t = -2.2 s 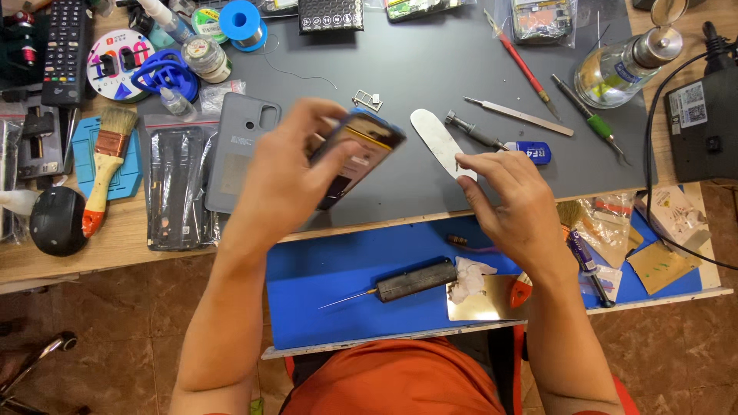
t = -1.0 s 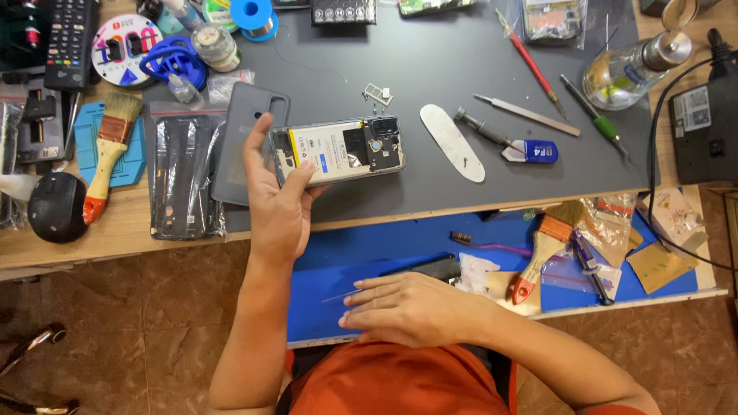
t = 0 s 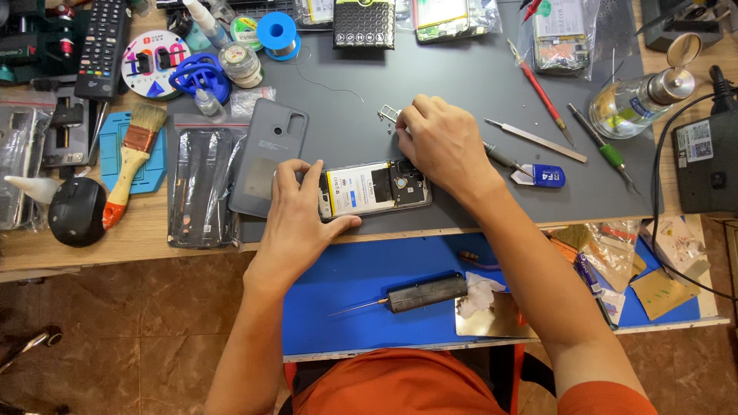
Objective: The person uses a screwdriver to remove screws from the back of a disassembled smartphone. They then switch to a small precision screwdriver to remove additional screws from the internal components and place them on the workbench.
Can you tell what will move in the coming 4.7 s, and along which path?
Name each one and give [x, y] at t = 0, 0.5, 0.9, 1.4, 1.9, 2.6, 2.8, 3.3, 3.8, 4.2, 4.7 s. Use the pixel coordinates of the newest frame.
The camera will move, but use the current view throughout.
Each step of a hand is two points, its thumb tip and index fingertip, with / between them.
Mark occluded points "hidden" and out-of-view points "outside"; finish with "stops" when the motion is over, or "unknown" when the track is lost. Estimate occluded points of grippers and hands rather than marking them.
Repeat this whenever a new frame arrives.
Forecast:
gray precision screwdriver: [499, 158] [499, 158] [490, 149] [496, 140] [453, 174] [441, 180] [430, 171] [410, 140] [399, 145] [398, 147] [395, 152]
left hand: [357, 222]/[320, 163] [384, 197]/[384, 187] [362, 189]/[354, 188] [377, 195]/[373, 187] [388, 202]/[387, 189] [385, 198]/[381, 187] [386, 196]/[378, 184] [383, 189]/[380, 167] stops
right hand: [400, 124]/[409, 128] [390, 186]/[384, 192] [486, 152]/[490, 139] [498, 147]/[552, 109] [460, 183]/[497, 150] [439, 195]/[485, 169] [421, 193]/[463, 153] [419, 153]/[431, 112] [405, 157]/[406, 119] [405, 161]/[406, 126] [408, 153]/[398, 134]

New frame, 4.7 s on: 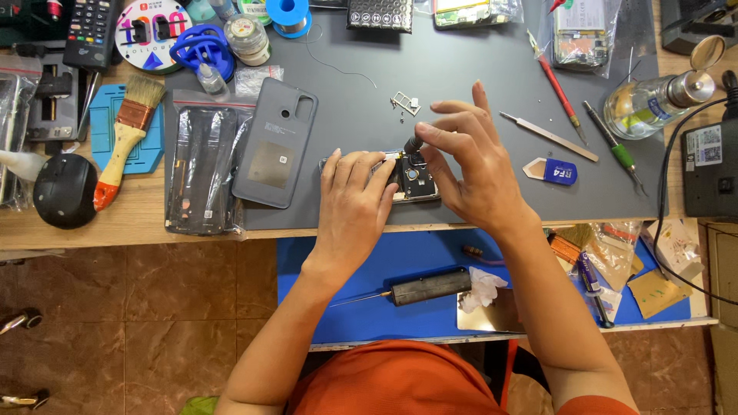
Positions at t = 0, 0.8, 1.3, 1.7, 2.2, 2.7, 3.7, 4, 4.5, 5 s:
gray precision screwdriver: [414, 143] [468, 118] [474, 134] [472, 132] [505, 145] [476, 154] [438, 128] [434, 130] [428, 133] [436, 136]
left hand: [396, 183]/[393, 160] [393, 181]/[400, 154] [384, 100]/[384, 98] [386, 98]/[383, 100] [406, 164]/[397, 149] [409, 168]/[399, 154] [394, 174]/[413, 158] [393, 172]/[411, 150] [387, 176]/[410, 149] [383, 119]/[387, 108]
right hand: [425, 145]/[417, 124] [463, 130]/[495, 101] [469, 145]/[489, 114] [467, 144]/[482, 113] [488, 161]/[562, 127] [458, 170]/[519, 143] [434, 140]/[450, 103] [429, 141]/[445, 104] [437, 141]/[431, 119] [429, 142]/[444, 118]

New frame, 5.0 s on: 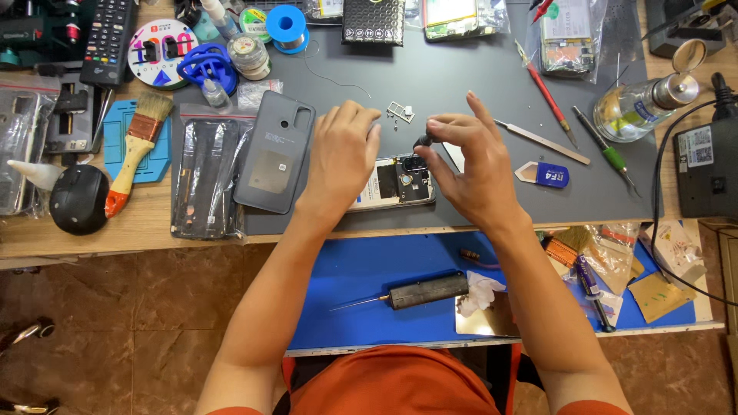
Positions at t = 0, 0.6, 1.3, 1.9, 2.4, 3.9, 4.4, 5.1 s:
gray precision screwdriver: [424, 141] [460, 126] [498, 138] [476, 144] [463, 146] [435, 148] [432, 152] [428, 153]
left hand: [377, 127]/[380, 116] [385, 111]/[383, 111] [408, 163]/[402, 146] [405, 168]/[405, 153] [413, 170]/[409, 152] [382, 163]/[390, 145] [386, 166]/[393, 147] [381, 151]/[390, 137]
right hand: [419, 147]/[431, 123] [451, 136]/[482, 102] [479, 154]/[547, 122] [459, 161]/[521, 127] [446, 162]/[506, 132] [434, 164]/[448, 129] [431, 167]/[444, 133] [425, 164]/[426, 134]

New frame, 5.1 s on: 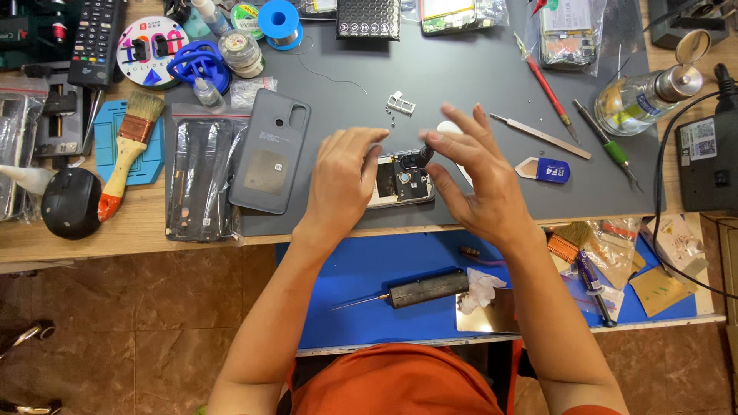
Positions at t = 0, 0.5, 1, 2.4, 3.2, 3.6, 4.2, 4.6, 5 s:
gray precision screwdriver: [426, 151] [433, 154] [483, 137] [506, 156] [489, 167] [481, 167] [481, 162] [471, 167] [453, 137]
left hand: [378, 148]/[386, 134] [379, 104]/[381, 103] [402, 108]/[401, 99] [410, 167]/[416, 161] [409, 181]/[410, 172] [414, 183]/[418, 168] [413, 183]/[412, 164] [412, 183]/[410, 167] [396, 172]/[398, 149]
right hand: [423, 162]/[423, 132] [429, 162]/[434, 137] [480, 148]/[526, 115] [485, 173]/[559, 145] [468, 184]/[537, 161] [460, 183]/[528, 161] [462, 178]/[528, 155] [452, 180]/[519, 159] [449, 151]/[481, 113]

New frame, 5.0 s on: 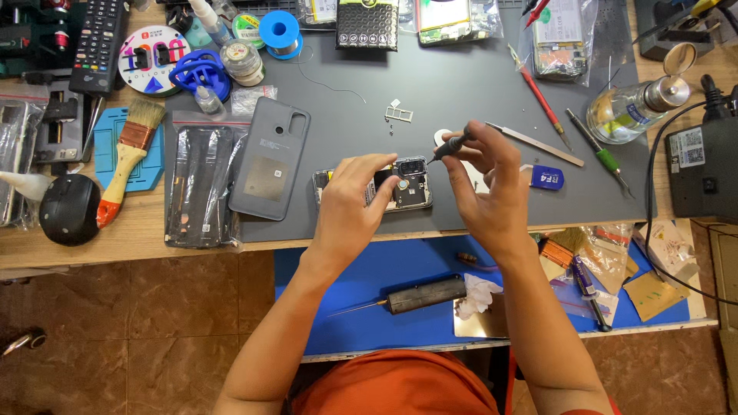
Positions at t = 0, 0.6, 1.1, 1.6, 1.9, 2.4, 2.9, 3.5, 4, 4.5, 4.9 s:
gray precision screwdriver: [451, 145] [438, 143] [438, 148] [437, 148] [477, 142] [493, 171] [486, 196] [428, 218] [436, 227] [486, 202] [479, 200]
left hand: [395, 179]/[397, 157] [389, 179]/[392, 159] [383, 134]/[383, 131] [388, 125]/[391, 127] [394, 128]/[393, 125] [394, 180]/[391, 164] [394, 185]/[398, 169] [407, 195]/[403, 179] [387, 186]/[385, 166] [400, 201]/[400, 180] [407, 207]/[409, 188]
right hand: [446, 159]/[478, 122] [436, 156]/[454, 117] [441, 158]/[444, 128] [439, 153]/[446, 131] [473, 151]/[506, 122] [479, 184]/[546, 156] [477, 196]/[508, 166] [421, 198]/[419, 199] [421, 235]/[430, 232] [496, 205]/[542, 193] [488, 204]/[531, 193]

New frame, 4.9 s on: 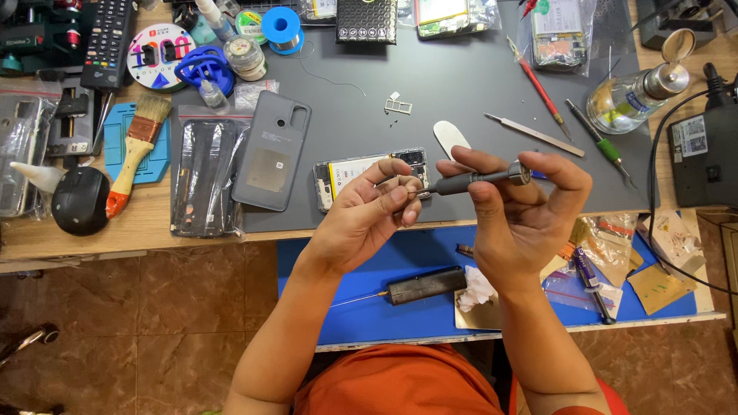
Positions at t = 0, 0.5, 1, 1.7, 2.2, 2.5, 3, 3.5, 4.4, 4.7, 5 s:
gray precision screwdriver: [473, 180] [463, 165] [475, 163] [466, 164] [463, 169] [462, 163] [471, 153] [442, 142] [436, 150] [436, 150] [433, 145]
left hand: [404, 192]/[407, 174] [396, 181]/[398, 164] [399, 181]/[404, 165] [399, 183]/[404, 166] [398, 181]/[402, 168] [398, 181]/[400, 167] [410, 181]/[407, 151] [384, 177]/[387, 147] [384, 131]/[385, 126] stops
right hand: [481, 184]/[523, 171] [453, 180]/[510, 163] [458, 175]/[520, 161] [449, 182]/[508, 154] [447, 183]/[505, 162] [441, 176]/[504, 154] [454, 164]/[512, 149] [437, 155]/[461, 122] [436, 156]/[446, 130] [435, 155]/[437, 137] [431, 160]/[440, 128]

